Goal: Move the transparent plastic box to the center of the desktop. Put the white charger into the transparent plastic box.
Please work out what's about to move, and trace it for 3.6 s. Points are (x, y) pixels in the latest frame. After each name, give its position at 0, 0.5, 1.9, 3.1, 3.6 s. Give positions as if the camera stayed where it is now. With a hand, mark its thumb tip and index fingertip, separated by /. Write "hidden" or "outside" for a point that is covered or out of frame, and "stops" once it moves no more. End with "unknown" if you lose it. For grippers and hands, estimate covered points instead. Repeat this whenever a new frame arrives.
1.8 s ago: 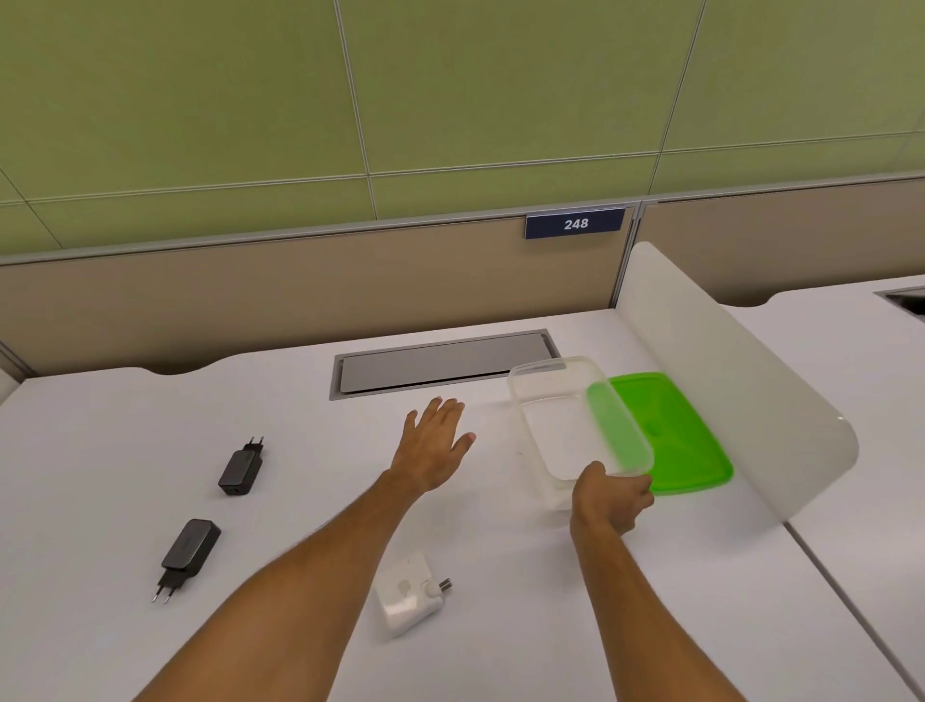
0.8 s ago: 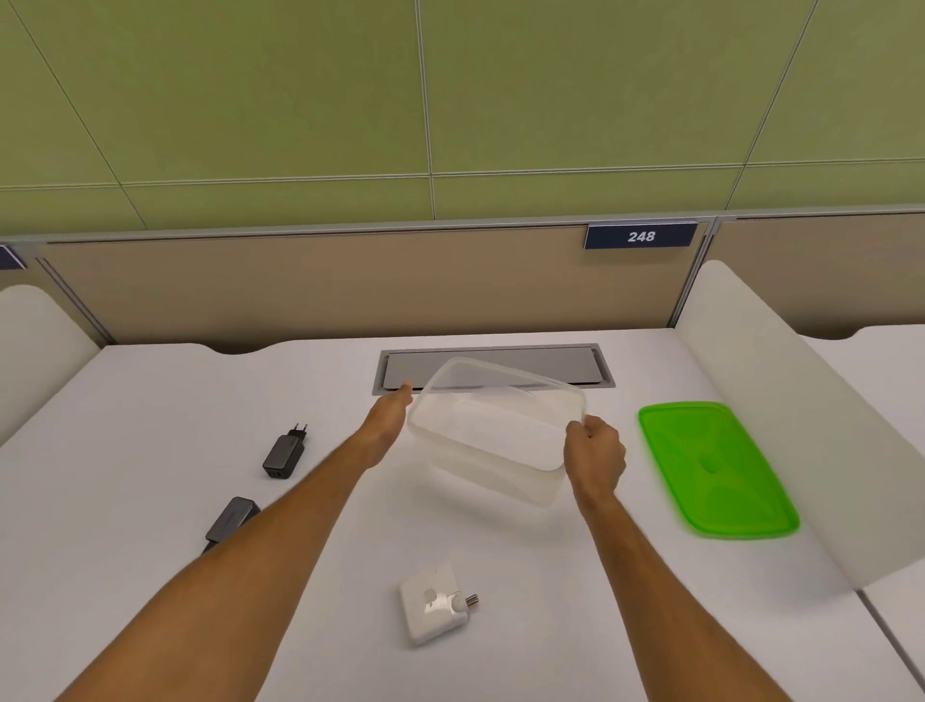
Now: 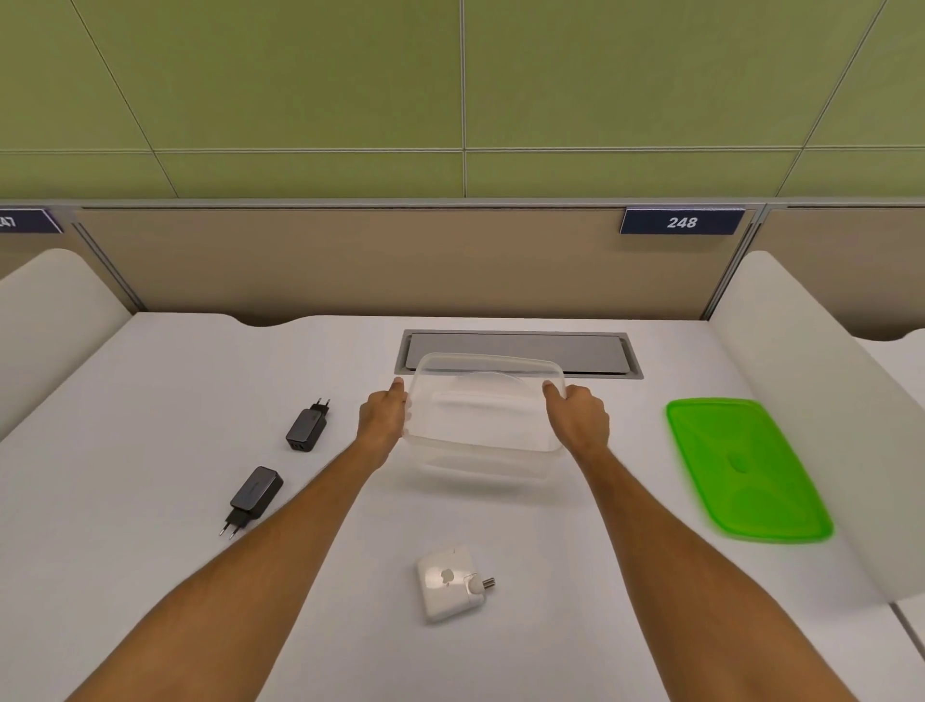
white charger: (451, 583) (451, 583) (451, 583) (420, 509) (465, 410)
left hand: (394, 380)/(412, 401) (393, 399)/(409, 424) (389, 526)/(374, 490) stops
right hand: (553, 383)/(556, 407) (546, 390)/(552, 413) (447, 496)/(448, 472) (431, 537)/(411, 466) (466, 430)/(484, 382)

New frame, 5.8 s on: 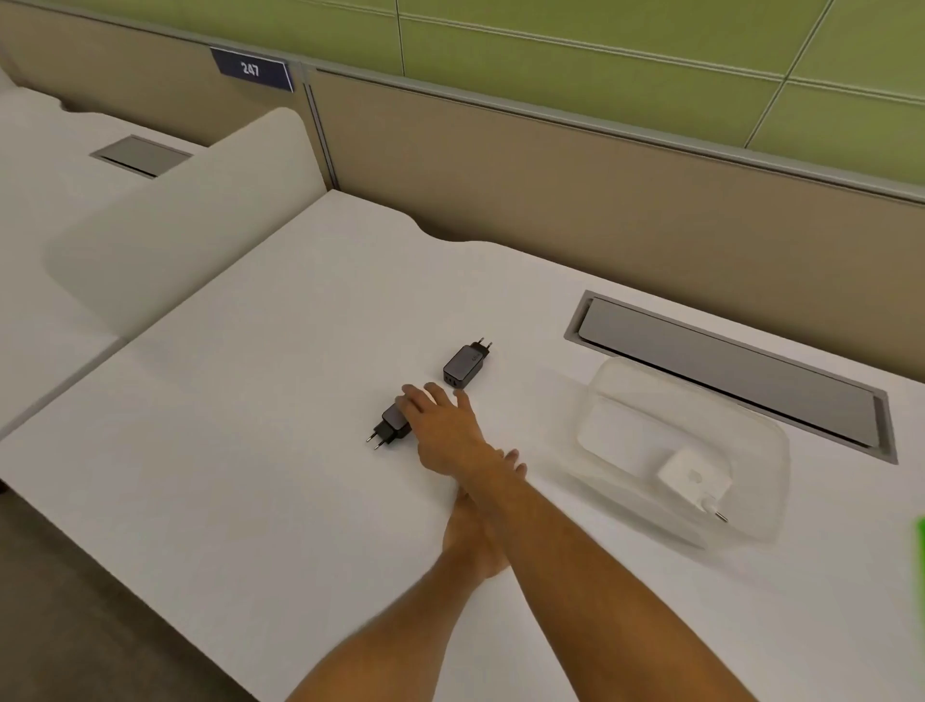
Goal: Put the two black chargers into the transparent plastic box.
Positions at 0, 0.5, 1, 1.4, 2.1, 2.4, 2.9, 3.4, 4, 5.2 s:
larger black charger: (393, 421) (390, 428) (454, 359) (602, 345) (616, 422) (633, 432) stops
smaller black charger: (465, 363) (465, 363) (465, 363) (465, 363) (465, 363) (465, 363) (465, 363) (453, 375) (461, 385) (598, 432)
right hand: (430, 437)/(403, 394) (418, 425)/(397, 402) (469, 373)/(467, 341) (604, 362)/(617, 335) (626, 427)/(627, 415) (635, 395)/(641, 384) (501, 370)/(480, 347) (474, 389)/(449, 353) (483, 391)/(467, 363) (613, 449)/(617, 431)

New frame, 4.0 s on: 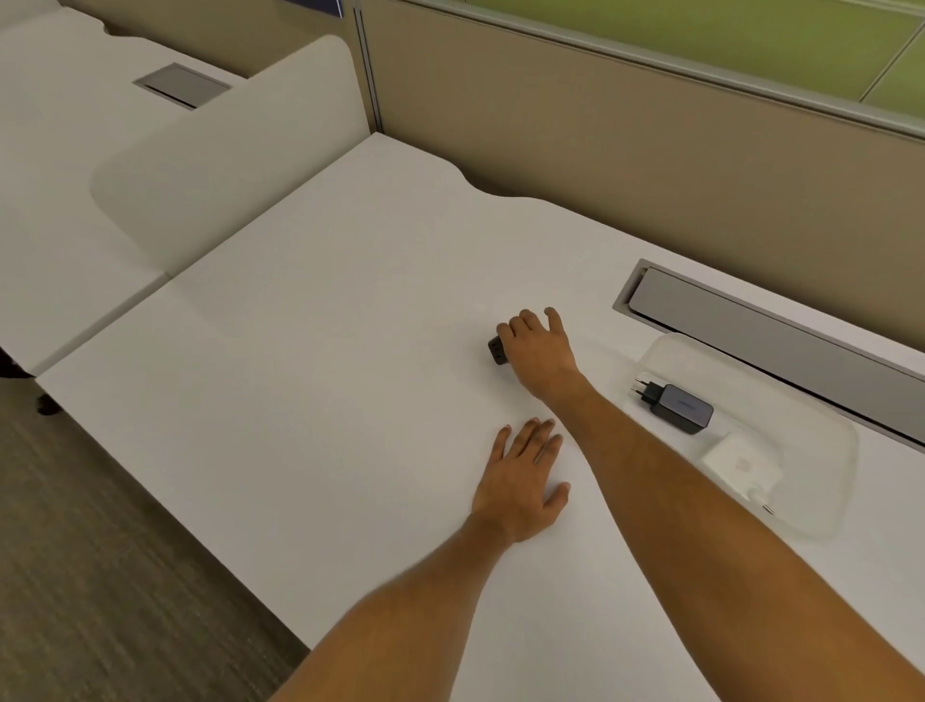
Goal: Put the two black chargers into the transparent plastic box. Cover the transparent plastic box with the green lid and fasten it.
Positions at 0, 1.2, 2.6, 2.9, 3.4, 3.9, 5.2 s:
smaller black charger: (500, 349) (648, 415) (651, 443) stops
left hand: (567, 479)/(554, 430) (562, 480)/(553, 431) (562, 479)/(557, 432) (559, 475)/(554, 434) (603, 405)/(601, 371) (718, 405)/(724, 366) (750, 344)/(730, 300)
right hand: (524, 356)/(509, 326) (660, 429)/(665, 410) (884, 484)/(874, 490) outside outside outside outside

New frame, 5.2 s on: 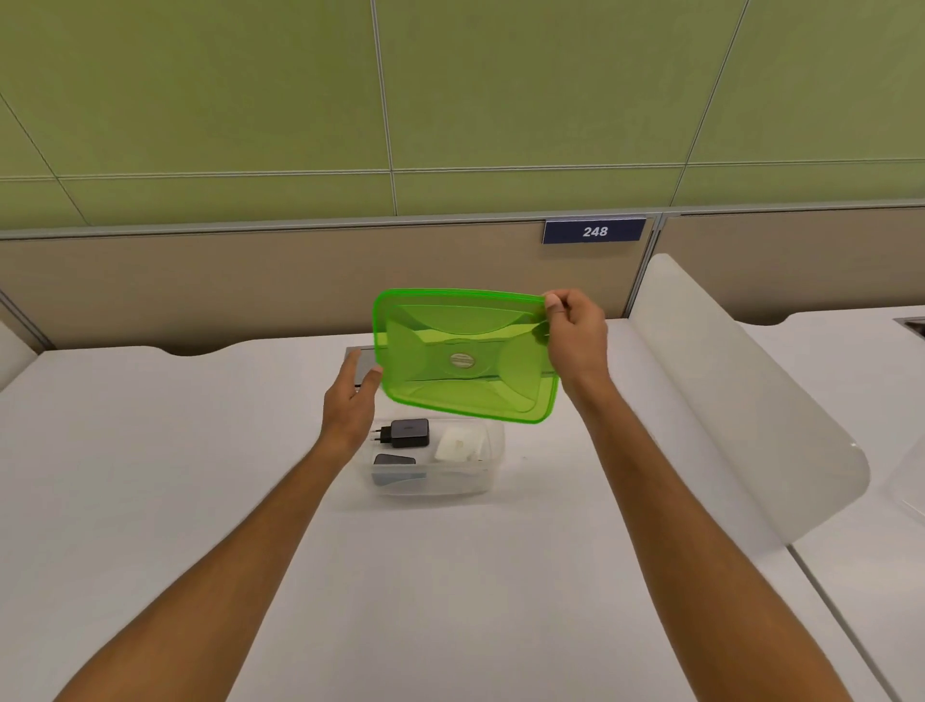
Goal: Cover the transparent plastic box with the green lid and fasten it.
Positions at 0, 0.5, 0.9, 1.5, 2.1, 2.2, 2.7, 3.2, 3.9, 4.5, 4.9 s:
green plastic lid: (465, 356) (426, 363) (424, 385) (428, 420) (430, 426) (430, 426) (431, 429) stops
left hand: (375, 368)/(359, 349) (348, 374)/(340, 354) (357, 400)/(346, 391) (371, 432)/(349, 426) (372, 434)/(363, 434) (370, 431)/(364, 430) (362, 397)/(366, 387) (366, 385)/(368, 383) stops
right hand: (553, 297)/(541, 306) (509, 309)/(508, 311) (476, 354)/(495, 334) (467, 385)/(492, 373) (471, 394)/(494, 378) (476, 396)/(494, 379) (485, 387)/(492, 379) (482, 379)/(490, 378) (478, 367)/(480, 388) stops

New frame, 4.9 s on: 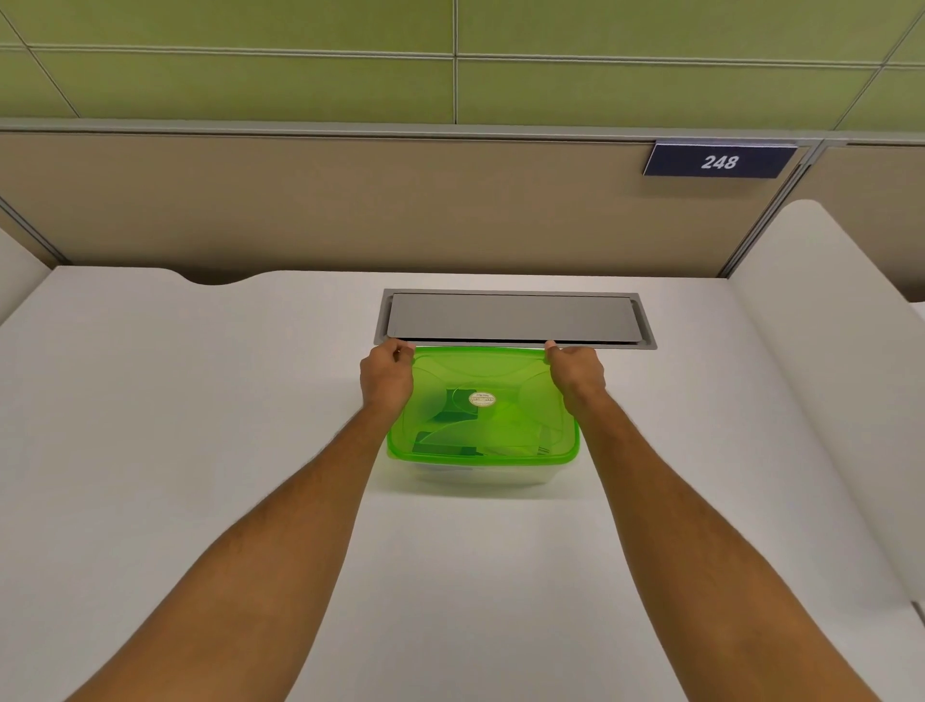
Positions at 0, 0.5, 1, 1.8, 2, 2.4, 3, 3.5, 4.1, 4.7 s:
left hand: (404, 347)/(411, 350) (395, 342)/(402, 368) (405, 427)/(394, 436) (408, 445)/(393, 445) (410, 444)/(390, 446) (409, 443)/(386, 442) (409, 444)/(388, 438) (410, 444)/(391, 438) (412, 439)/(399, 464) (414, 441)/(399, 458)
right hand: (549, 341)/(550, 366) (556, 359)/(571, 386) (553, 432)/(573, 453) (556, 437)/(569, 448) (565, 420)/(572, 449) (555, 438)/(582, 452) (551, 433)/(564, 483) (554, 436)/(560, 480) (586, 391)/(581, 433) (591, 408)/(592, 438)

